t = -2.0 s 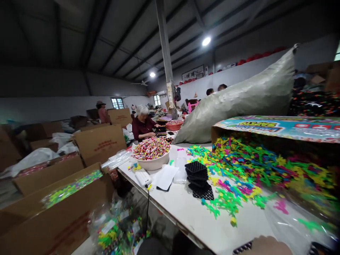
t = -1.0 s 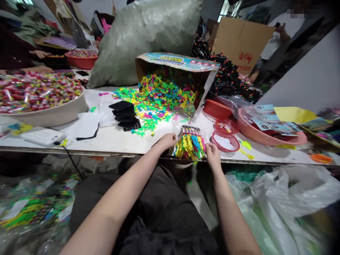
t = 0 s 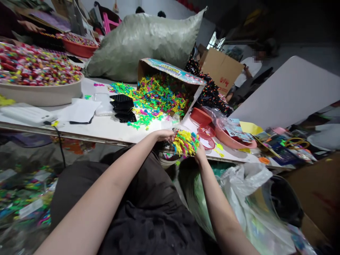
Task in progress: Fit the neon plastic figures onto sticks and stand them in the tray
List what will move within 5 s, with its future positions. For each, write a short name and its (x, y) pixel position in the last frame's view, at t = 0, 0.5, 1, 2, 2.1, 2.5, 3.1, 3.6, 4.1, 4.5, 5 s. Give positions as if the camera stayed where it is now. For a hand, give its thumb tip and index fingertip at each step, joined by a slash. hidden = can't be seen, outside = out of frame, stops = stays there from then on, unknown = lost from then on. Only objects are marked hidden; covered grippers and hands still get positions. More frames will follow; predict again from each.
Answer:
tray of neon figures on sticks: (184, 142) (180, 128) (181, 129) (180, 132) (180, 132) (180, 131) (178, 131) (179, 131) (178, 126) (178, 125) (178, 121)
clear plastic bag: (182, 135) (178, 131) (180, 133) (179, 136) (179, 136) (179, 136) (178, 136) (178, 135) (177, 130) (177, 127) (176, 125)
left hand: (174, 137)/(174, 140) (171, 129)/(167, 132) (171, 133)/(168, 135) (172, 135)/(170, 139) (172, 137)/(169, 140) (171, 140)/(167, 141) (169, 126)/(167, 131) (172, 123)/(168, 124) (171, 116)/(168, 118) (172, 114)/(169, 115) (171, 111)/(167, 112)
right hand: (190, 143)/(191, 140) (189, 136)/(189, 136) (190, 138)/(191, 142) (189, 141)/(189, 144) (188, 141)/(189, 144) (189, 139)/(191, 142) (191, 135)/(192, 137) (192, 128)/(194, 130) (190, 121)/(192, 125) (188, 119)/(189, 120) (190, 118)/(193, 121)

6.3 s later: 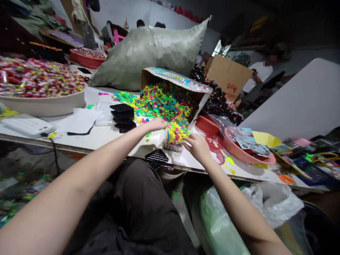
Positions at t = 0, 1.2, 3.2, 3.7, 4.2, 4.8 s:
tray of neon figures on sticks: (176, 135) (173, 137) (166, 146) (165, 146) (165, 147) (177, 145)
clear plastic bag: (175, 141) (174, 141) (171, 147) (170, 145) (168, 141) (179, 139)
left hand: (169, 125)/(163, 129) (170, 144)/(165, 147) (162, 152)/(164, 151) (162, 153)/(165, 150) (160, 146)/(162, 148) (172, 131)/(169, 126)

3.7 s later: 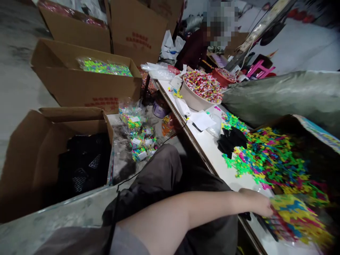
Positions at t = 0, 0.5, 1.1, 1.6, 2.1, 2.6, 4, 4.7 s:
tray of neon figures on sticks: (295, 221) (302, 224) (322, 244) outside (339, 245) (333, 243) (292, 219) (292, 219)
clear plastic bag: (292, 222) (300, 219) (311, 231) outside outside outside (313, 217) (313, 217)
left hand: (268, 214)/(267, 213) (278, 209)/(270, 209) (311, 213)/(300, 199) outside outside outside outside outside

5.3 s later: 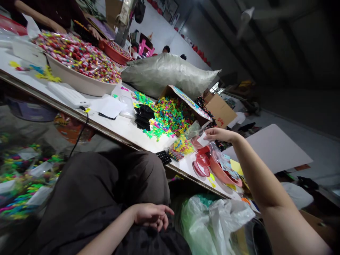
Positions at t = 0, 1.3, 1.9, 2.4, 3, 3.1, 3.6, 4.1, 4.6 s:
small white paper label: (203, 140) (189, 145) hidden hidden hidden hidden hidden hidden hidden
right hand: (204, 138)/(205, 139) (190, 147)/(187, 139) (190, 147)/(186, 141) (187, 152)/(184, 142) (208, 140)/(202, 138) (210, 142)/(203, 139) (193, 144)/(192, 141) (192, 140)/(190, 138) (188, 141)/(189, 143)

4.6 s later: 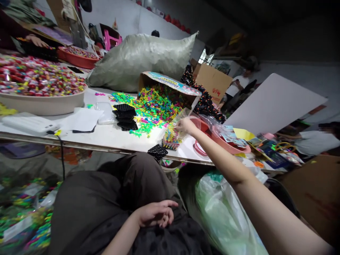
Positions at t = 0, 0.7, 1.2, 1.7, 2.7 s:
right hand: (177, 127)/(179, 129) (182, 127)/(181, 128) (181, 128)/(179, 129) (182, 129)/(179, 127) (192, 126)/(186, 125)

